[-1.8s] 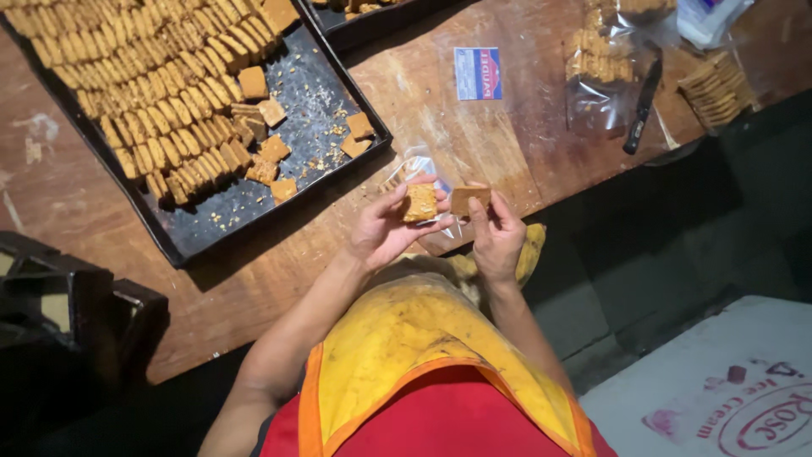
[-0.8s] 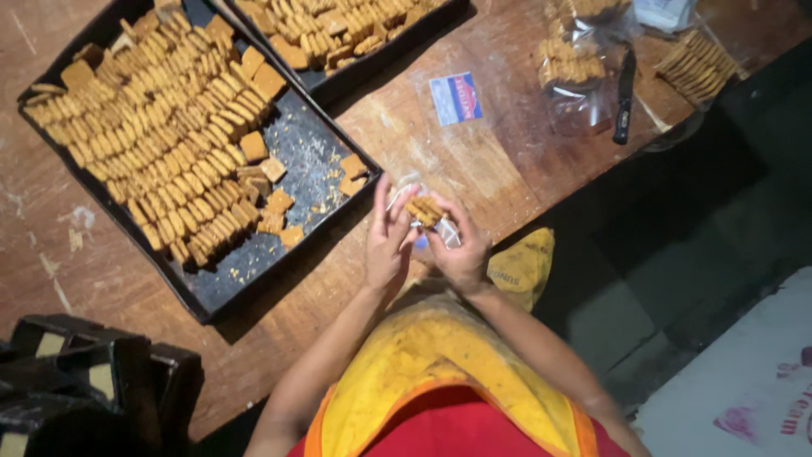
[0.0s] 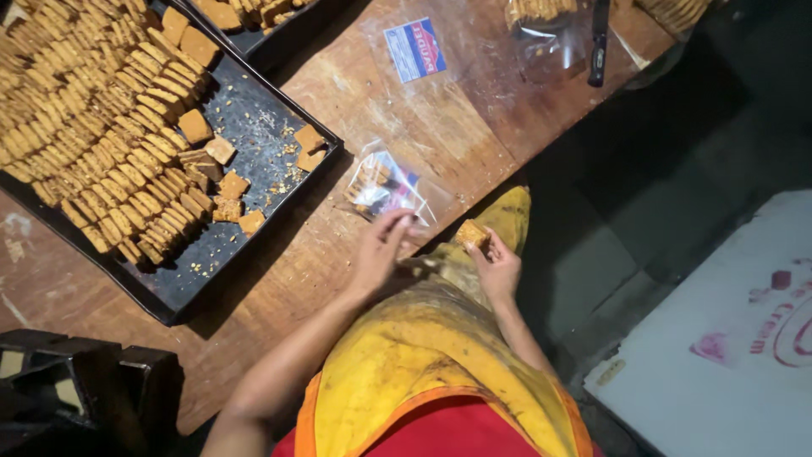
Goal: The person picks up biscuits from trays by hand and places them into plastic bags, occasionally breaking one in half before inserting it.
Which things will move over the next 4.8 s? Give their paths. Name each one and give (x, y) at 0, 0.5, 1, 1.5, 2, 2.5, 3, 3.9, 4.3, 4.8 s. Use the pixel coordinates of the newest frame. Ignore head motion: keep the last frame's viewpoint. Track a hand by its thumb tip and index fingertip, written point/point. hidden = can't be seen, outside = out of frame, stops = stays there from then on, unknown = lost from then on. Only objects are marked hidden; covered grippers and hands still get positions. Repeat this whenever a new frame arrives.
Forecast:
clear plastic bag with blue and red label: (393, 193) (392, 190) (401, 184) (396, 186) (400, 186) (394, 181) (387, 163) (389, 172) (397, 177) (394, 183)
small stack of square biscuits: (472, 234) (415, 185) (485, 196) (426, 177) (406, 162) (393, 158) hidden hidden hidden hidden
left hand: (404, 226)/(407, 211) (382, 183)/(375, 153) (416, 203)/(410, 175) (364, 205)/(355, 189) (383, 188)/(373, 160) (384, 184)/(375, 156) (433, 158)/(430, 162) (374, 150)/(360, 129) (380, 166)/(360, 130) (378, 171)/(367, 134)
right hand: (467, 244)/(479, 224) (415, 195)/(429, 171) (487, 210)/(498, 192) (438, 181)/(434, 169) (406, 173)/(414, 152) (398, 167)/(407, 146) (402, 177)/(409, 156) (403, 177)/(404, 159) stops

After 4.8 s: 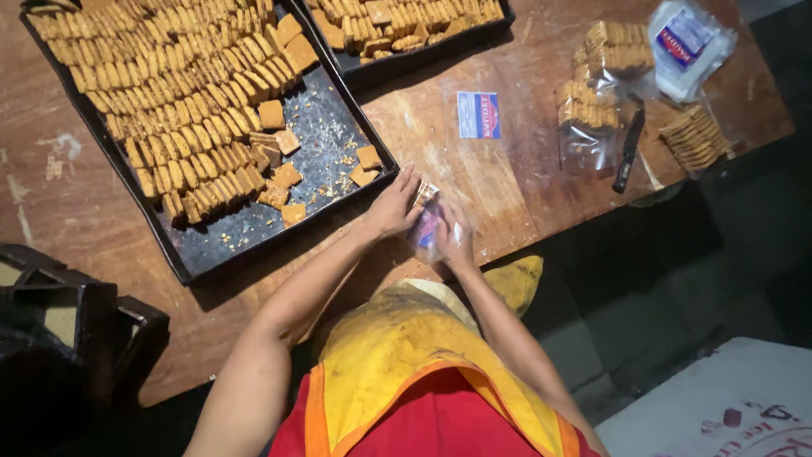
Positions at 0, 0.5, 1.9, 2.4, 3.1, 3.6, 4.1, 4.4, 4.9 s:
clear plastic bag with blue and red label: (430, 222) (446, 229) (423, 215) (447, 211) (438, 229) (447, 221) (441, 242) (435, 243) (449, 238)
left hand: (421, 207)/(422, 172) (457, 233)/(457, 192) (448, 197)/(464, 205) (445, 218)/(440, 197) (424, 249)/(437, 218) (475, 247)/(458, 235) (485, 253)/(483, 247) (489, 243)/(486, 239) (409, 246)/(412, 234)
right hand: (442, 220)/(442, 203) (437, 234)/(438, 205) (426, 242)/(434, 215) (450, 222)/(448, 195) (445, 252)/(431, 233) (449, 265)/(450, 253) (449, 265)/(443, 247) (448, 260)/(438, 241) (448, 240)/(441, 213)

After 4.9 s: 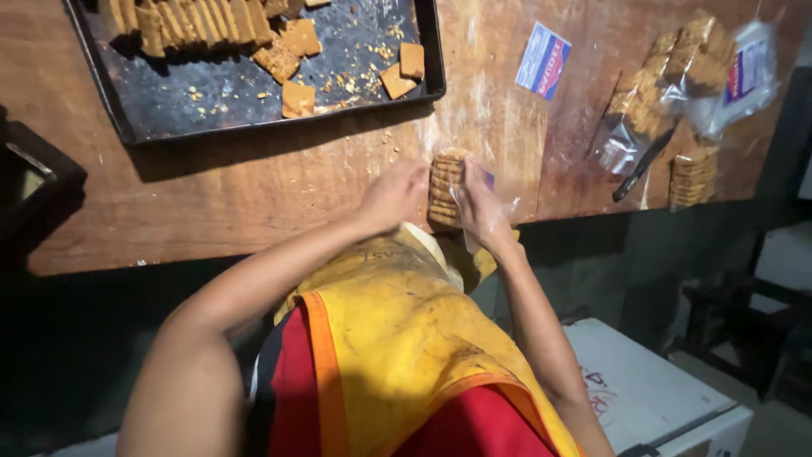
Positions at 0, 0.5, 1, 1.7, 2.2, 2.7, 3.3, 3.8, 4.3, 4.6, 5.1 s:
clear plastic bag with blue and red label: (464, 193) (462, 185) (465, 186) (482, 178) (494, 183) (479, 178) (472, 177) (490, 158) (519, 178) (508, 173) (497, 143)
left hand: (421, 186)/(427, 172) (439, 161)/(478, 129) (443, 169)/(464, 155) (464, 183)/(470, 158) (493, 217)/(459, 191) (480, 216)/(456, 219) (500, 207)/(475, 212) (451, 191)/(454, 181) (534, 159)/(557, 126) (524, 182)/(555, 145) (297, 69)/(290, 47)
right hand: (462, 194)/(469, 160) (458, 189)/(461, 154) (474, 202)/(461, 167) (463, 192)/(474, 169) (462, 210)/(465, 178) (461, 173)/(469, 154) (457, 197)/(462, 163) (489, 183)/(510, 170) (495, 177)/(504, 168) (493, 161)/(498, 153) (466, 175)/(482, 161)

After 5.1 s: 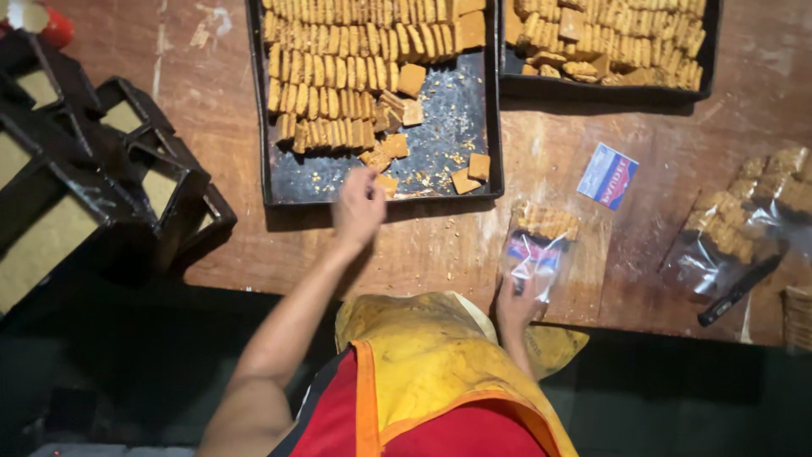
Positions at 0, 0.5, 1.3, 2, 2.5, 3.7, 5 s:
clear plastic bag with blue and red label: (537, 251) (537, 257) (538, 260) (538, 261) (536, 260) (625, 299) (552, 269)
long stack of square biscuits: (339, 133) (334, 137) (332, 136) (330, 151) (330, 154) (511, 290) (531, 270)
left hand: (377, 184)/(375, 171) (367, 152)/(314, 121) (361, 156)/(299, 124) (358, 179)/(305, 137) (349, 193)/(312, 133) (530, 346)/(585, 248) (523, 309)/(531, 298)
right hand: (508, 276)/(524, 265) (508, 287)/(510, 283) (508, 290)/(516, 283) (509, 293)/(515, 286) (507, 296)/(514, 289) (508, 336)/(571, 294) (526, 278)/(568, 277)

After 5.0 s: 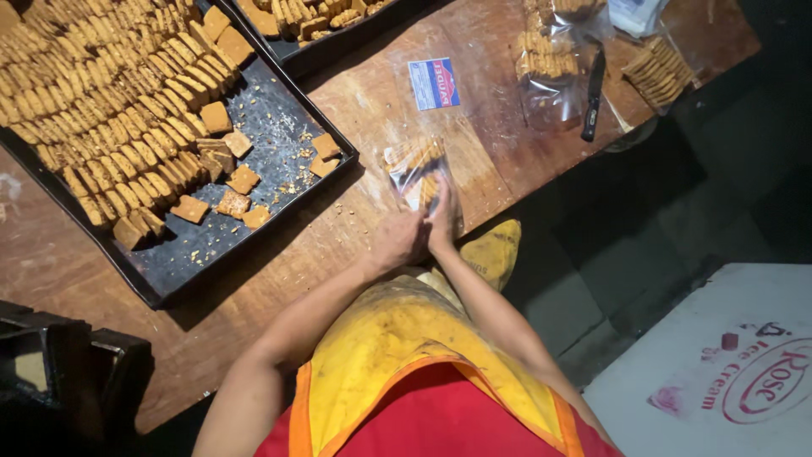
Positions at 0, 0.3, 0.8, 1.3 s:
long stack of square biscuits: (428, 190) (421, 189) (415, 183) (417, 177)
right hand: (412, 200)/(440, 174) (411, 215)/(446, 173) (416, 198)/(434, 164) (434, 187)/(435, 180)

